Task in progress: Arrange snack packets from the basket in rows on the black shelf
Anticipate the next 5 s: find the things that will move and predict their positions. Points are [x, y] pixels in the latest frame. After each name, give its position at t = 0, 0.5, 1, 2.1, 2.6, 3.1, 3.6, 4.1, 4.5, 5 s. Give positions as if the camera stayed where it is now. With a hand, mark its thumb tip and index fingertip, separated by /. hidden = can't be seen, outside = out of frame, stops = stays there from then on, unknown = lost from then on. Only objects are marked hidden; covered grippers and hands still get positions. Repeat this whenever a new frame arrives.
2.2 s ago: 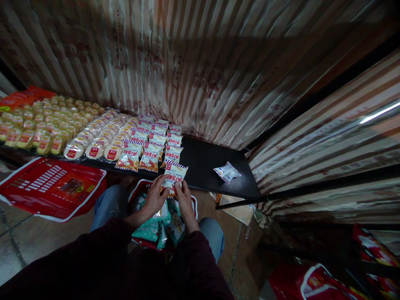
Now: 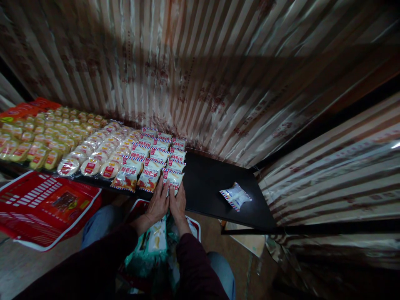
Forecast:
left hand: [168, 195]/[170, 181] [169, 195]/[173, 182] [170, 191]/[175, 180] [171, 195]/[177, 183] [171, 201]/[176, 187] [155, 246]/[158, 226] [146, 250]/[153, 231] [143, 248]/[149, 226] [148, 239]/[152, 220] [143, 239]/[145, 231]
right hand: [172, 187]/[179, 178] [174, 187]/[181, 179] [176, 184]/[180, 177] [178, 190]/[183, 182] [183, 201]/[187, 192] [185, 239]/[187, 231] [168, 255]/[177, 236] [173, 263]/[177, 245] [181, 256]/[183, 246] [170, 270]/[174, 249]

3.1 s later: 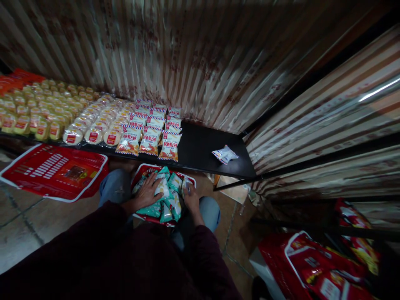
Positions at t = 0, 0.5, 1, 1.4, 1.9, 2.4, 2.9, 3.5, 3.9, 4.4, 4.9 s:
left hand: [162, 193]/[162, 180] [155, 196]/[159, 184] [152, 196]/[155, 181] [156, 189]/[157, 177] [151, 189]/[152, 185] [163, 195]/[161, 190] [162, 188]/[163, 192] [155, 186]/[161, 185] [164, 184]/[167, 184] [156, 174]/[160, 175] [152, 176]/[155, 178]
right hand: [185, 188]/[186, 183] [172, 199]/[179, 187] [177, 203]/[179, 193] [182, 198]/[183, 193] [175, 208]/[176, 195] [171, 188]/[169, 183] [176, 191]/[179, 185] [183, 188]/[182, 184] [176, 196]/[177, 191] [170, 209]/[172, 195] [163, 203]/[166, 194]

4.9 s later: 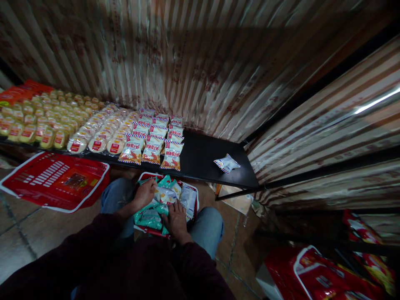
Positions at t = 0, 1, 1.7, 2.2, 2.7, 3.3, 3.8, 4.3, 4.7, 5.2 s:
white and orange snack packet with striped edges: hidden [175, 193] [175, 200] [170, 190] [169, 187] [166, 190] [161, 189] [159, 192] [155, 191] [155, 188]
left hand: [154, 186]/[157, 187] [172, 193]/[173, 190] [174, 198]/[174, 201] [167, 189]/[168, 191] [163, 189]/[160, 185] [162, 191]/[163, 190] [163, 191]/[164, 185] [158, 187]/[162, 186] [155, 188]/[159, 184] [147, 182]/[155, 181]
right hand: [164, 214]/[168, 204] [182, 191]/[180, 192] [187, 185]/[184, 190] [183, 186]/[173, 184] [169, 195]/[175, 184] [163, 201]/[172, 185] [156, 210]/[162, 190] [167, 202]/[164, 193] [159, 202]/[160, 190] [148, 201]/[162, 184]

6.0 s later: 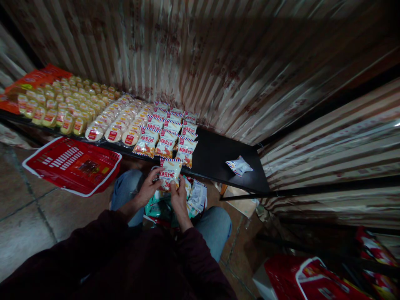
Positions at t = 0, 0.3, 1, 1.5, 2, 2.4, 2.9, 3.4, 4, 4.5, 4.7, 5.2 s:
white and orange snack packet with striped edges: [169, 174] [167, 166] [166, 153] [167, 151] [168, 150] [169, 148] [169, 149] [169, 148] stops
left hand: [164, 181]/[164, 170] [160, 172]/[163, 163] [160, 158]/[163, 149] [161, 158]/[165, 150] [163, 155]/[166, 148] [164, 156]/[167, 147] [167, 159]/[171, 148] [170, 156]/[171, 147] [170, 156]/[173, 145] [170, 157]/[171, 146] [169, 155]/[170, 144] [171, 153]/[173, 142]
right hand: [174, 181]/[178, 173] [171, 173]/[174, 166] [169, 163]/[173, 157] [165, 165]/[168, 154] [169, 163]/[169, 151] [169, 162]/[170, 150] [183, 156]/[191, 148] [183, 151]/[191, 143] stops

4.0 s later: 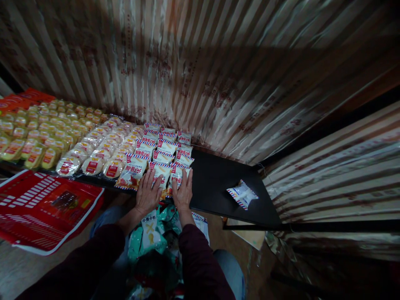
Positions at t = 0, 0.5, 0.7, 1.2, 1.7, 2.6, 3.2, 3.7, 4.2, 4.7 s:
left hand: [160, 188]/[163, 175] [160, 190]/[161, 177] [159, 188]/[160, 174] [162, 185]/[163, 172] [161, 189]/[162, 175] [163, 191]/[161, 175] [161, 186]/[162, 172] [152, 187]/[151, 172] [141, 180]/[141, 167] [141, 176]/[141, 166]
right hand: [175, 180]/[184, 170] [175, 183]/[185, 172] [175, 183]/[185, 172] [175, 183]/[185, 172] [174, 184]/[188, 174] [171, 185]/[181, 174] [166, 182]/[171, 171] stops

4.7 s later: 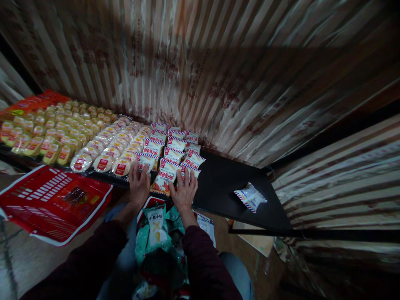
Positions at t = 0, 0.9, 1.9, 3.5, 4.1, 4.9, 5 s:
white and orange snack packet with striped edges: [188, 177] [188, 176] [185, 181] [183, 183] [183, 182] [183, 186] [183, 186]
left hand: [148, 175]/[149, 164] [158, 176]/[157, 162] [163, 183]/[162, 168] [163, 182]/[164, 167] [162, 181]/[163, 167] [171, 178]/[173, 165] [176, 181]/[177, 167]

